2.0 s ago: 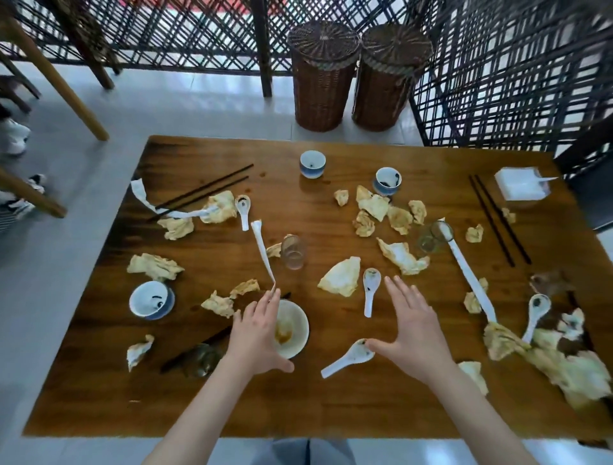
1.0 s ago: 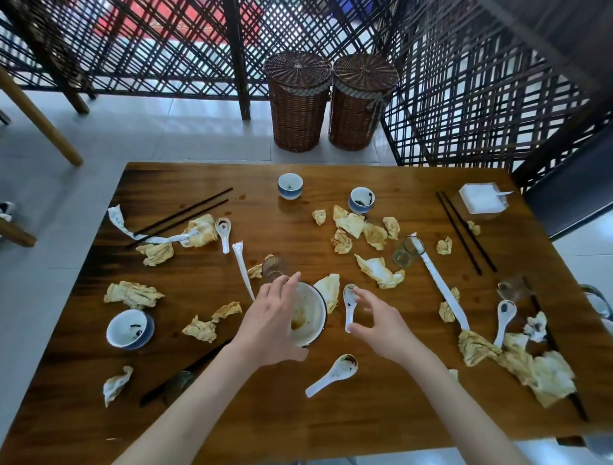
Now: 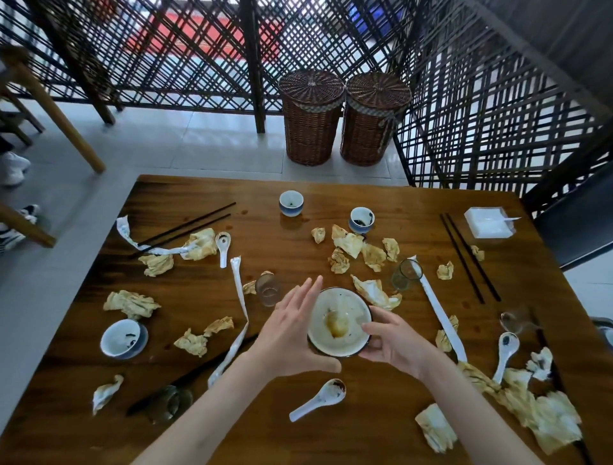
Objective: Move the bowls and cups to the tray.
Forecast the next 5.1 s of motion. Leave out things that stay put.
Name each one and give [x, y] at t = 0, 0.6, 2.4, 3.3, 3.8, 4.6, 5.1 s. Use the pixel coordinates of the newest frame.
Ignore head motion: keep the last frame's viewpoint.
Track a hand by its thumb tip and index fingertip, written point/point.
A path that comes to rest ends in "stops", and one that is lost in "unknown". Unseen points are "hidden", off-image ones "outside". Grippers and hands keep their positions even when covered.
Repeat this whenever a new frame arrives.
white bowl with dark rim: [339, 322] [283, 336] hidden hidden hidden [392, 321] [473, 383]
blue and white teacup with tea leaves: [124, 338] [124, 338] hidden hidden hidden [329, 210] [414, 268]
blue and white teacup: [291, 203] [291, 203] [291, 203] hidden hidden [329, 226] [410, 286]
left hand: [343, 363]/[321, 275] [161, 341]/[122, 311] unknown
right hand: [353, 327]/[354, 308] [299, 341]/[300, 322] unknown

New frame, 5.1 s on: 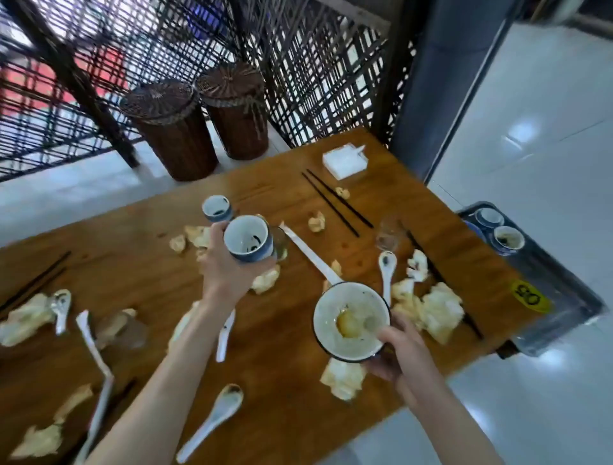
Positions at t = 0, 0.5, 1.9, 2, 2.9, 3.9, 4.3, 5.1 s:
white bowl with dark rim: [351, 321] [528, 340] [567, 256] [557, 259] [526, 274] [529, 271] [533, 269] [538, 266]
blue and white teacup with tea leaves: [248, 238] [441, 253] [527, 242] [517, 249] [487, 262] [486, 265] [495, 261] [495, 261]
blue and white teacup: [257, 257] [447, 275] [539, 251] hidden hidden hidden hidden hidden
left hand: [276, 256]/[237, 226] [469, 273]/[430, 238] [543, 251]/[521, 235] [531, 257]/[511, 243] [500, 267]/[479, 257] [503, 272]/[475, 259] [509, 269]/[475, 252] [610, 228]/[570, 199]
right hand: [372, 332]/[373, 313] [567, 360]/[560, 337] [591, 258]/[580, 248] [579, 260]/[569, 250] [546, 274]/[532, 264] [544, 270]/[541, 269] [547, 263]/[551, 258] [596, 236]/[573, 207]

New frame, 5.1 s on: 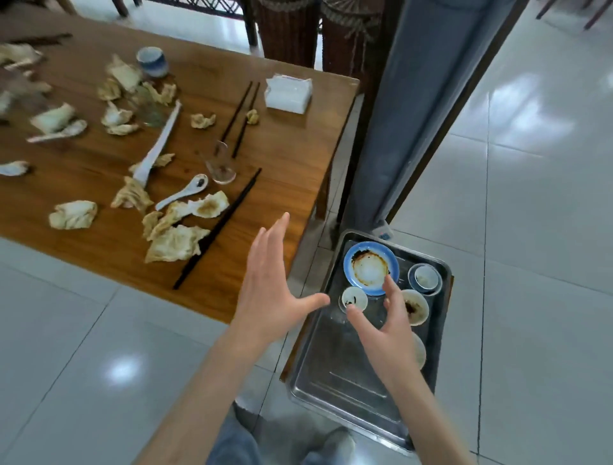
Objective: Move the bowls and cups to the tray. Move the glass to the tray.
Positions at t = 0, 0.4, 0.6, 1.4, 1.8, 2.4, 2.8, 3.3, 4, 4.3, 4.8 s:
green-tinted drinking glass: [147, 107] [147, 107] [147, 107] [147, 107] [147, 107] [147, 107] [147, 107] [144, 105] [121, 87] [124, 107] [165, 143]
clear drinking glass: [220, 163] [220, 163] [220, 163] [220, 163] [220, 163] [220, 163] [220, 163] [217, 162] [177, 158] [183, 168] [225, 214]
left hand: [336, 295]/[290, 209] [124, 280]/[31, 192] [27, 264]/outside [24, 166]/outside [67, 100]/[36, 33] [115, 99]/[102, 47] [140, 109]/[131, 67] [145, 109]/[146, 84] [121, 94]/[128, 67] [126, 113]/[131, 85] [173, 154]/[171, 123]
right hand: [345, 303]/[384, 270] [213, 275]/[264, 227] [154, 255]/[212, 213] [129, 172]/[183, 150] [153, 123]/[199, 106] [164, 127]/[211, 110] [178, 147]/[222, 128] [200, 159]/[232, 135] [158, 153]/[200, 132] [162, 165]/[206, 139] [207, 212]/[252, 179]

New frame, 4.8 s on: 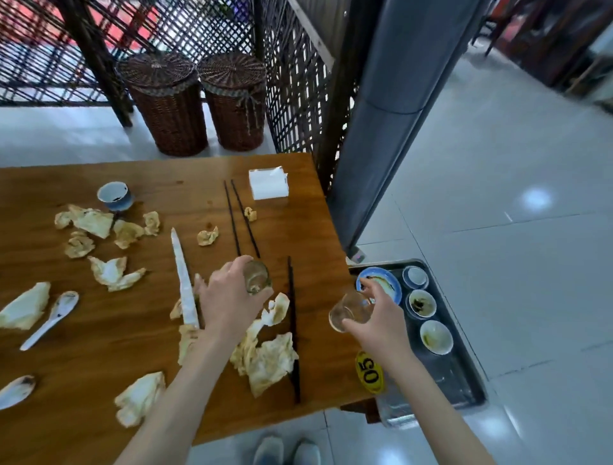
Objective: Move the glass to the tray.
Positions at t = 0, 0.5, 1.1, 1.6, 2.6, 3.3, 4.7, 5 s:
green-tinted drinking glass: [255, 277] [344, 275] [424, 304] [395, 326] [387, 343] [384, 346] hidden hidden
clear drinking glass: [350, 312] [412, 312] [441, 322] [408, 319] [411, 319] [411, 319] [411, 319] hidden
left hand: [273, 284]/[252, 258] [362, 282]/[343, 254] [438, 312]/[419, 288] [408, 331]/[389, 311] [398, 348]/[382, 331] [393, 352]/[374, 331] [301, 416]/[208, 393] [155, 461]/[25, 428]
right hand: [339, 318]/[357, 276] [407, 320]/[420, 283] [441, 327]/[439, 308] [409, 323]/[408, 311] [411, 329]/[409, 303] [417, 333]/[415, 307] [373, 382]/[372, 306] [257, 405]/[270, 318]

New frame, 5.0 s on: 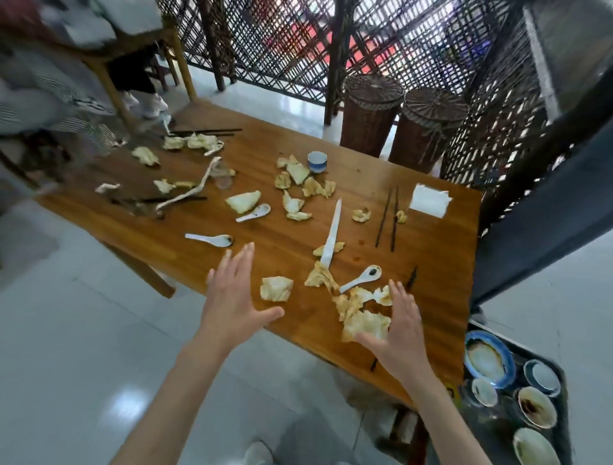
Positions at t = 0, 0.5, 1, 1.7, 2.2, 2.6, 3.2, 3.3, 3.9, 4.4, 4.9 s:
green-tinted drinking glass: [140, 207] [140, 207] [140, 207] [140, 207] [136, 206] [133, 194] [126, 176] [127, 173] [173, 161] [231, 206] [332, 334]
clear drinking glass: [221, 175] [221, 175] [221, 175] [221, 175] [221, 175] [221, 175] [215, 174] [209, 173] [200, 170] [247, 235] [349, 423]
left hand: [287, 304]/[251, 239] [197, 237]/[168, 188] [160, 187]/[139, 147] [133, 206]/[143, 185] [135, 205]/[140, 188] [135, 196]/[129, 177] [129, 175]/[126, 154] [129, 174]/[127, 152] [169, 165]/[178, 140] [220, 211]/[246, 190] [321, 347]/[359, 327]
right hand: [349, 328]/[389, 278] [258, 261]/[291, 222] [211, 217]/[239, 186] [200, 191]/[226, 164] [196, 197]/[220, 169] [200, 184]/[219, 156] [212, 178]/[214, 168] [205, 175]/[208, 165] [189, 173]/[202, 159] [233, 230]/[261, 224] [327, 411]/[369, 407]

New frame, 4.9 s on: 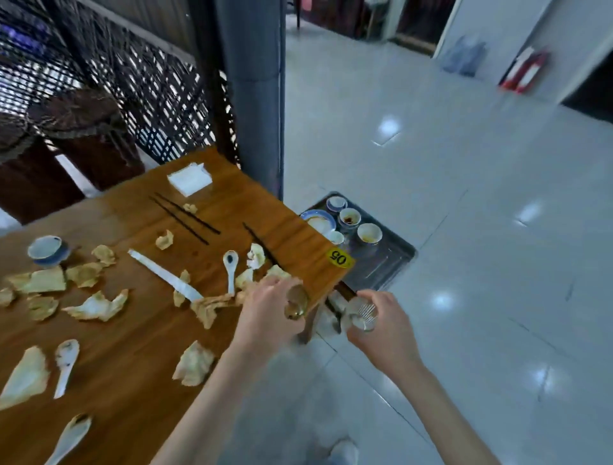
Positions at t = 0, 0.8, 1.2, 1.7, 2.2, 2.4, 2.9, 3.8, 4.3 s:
green-tinted drinking glass: [295, 301] [395, 207] [381, 199] [374, 225] [362, 241] [361, 244] [358, 243] stops
clear drinking glass: [359, 314] [457, 219] [430, 195] [393, 217] [373, 233] [371, 235] [368, 236] stops
left hand: [304, 313]/[301, 274] [403, 219]/[395, 194] [389, 209]/[378, 192] [381, 232]/[365, 220] [368, 247]/[353, 237] [367, 249]/[351, 239] [365, 257]/[351, 244] [364, 258]/[348, 249] [370, 246]/[349, 236]
right hand: [348, 329]/[354, 295] [447, 228]/[448, 208] [425, 205]/[421, 190] [392, 227]/[383, 214] [373, 243]/[362, 226] [371, 245]/[361, 226] [369, 249]/[358, 225] [364, 252]/[354, 226] [379, 243]/[366, 213]

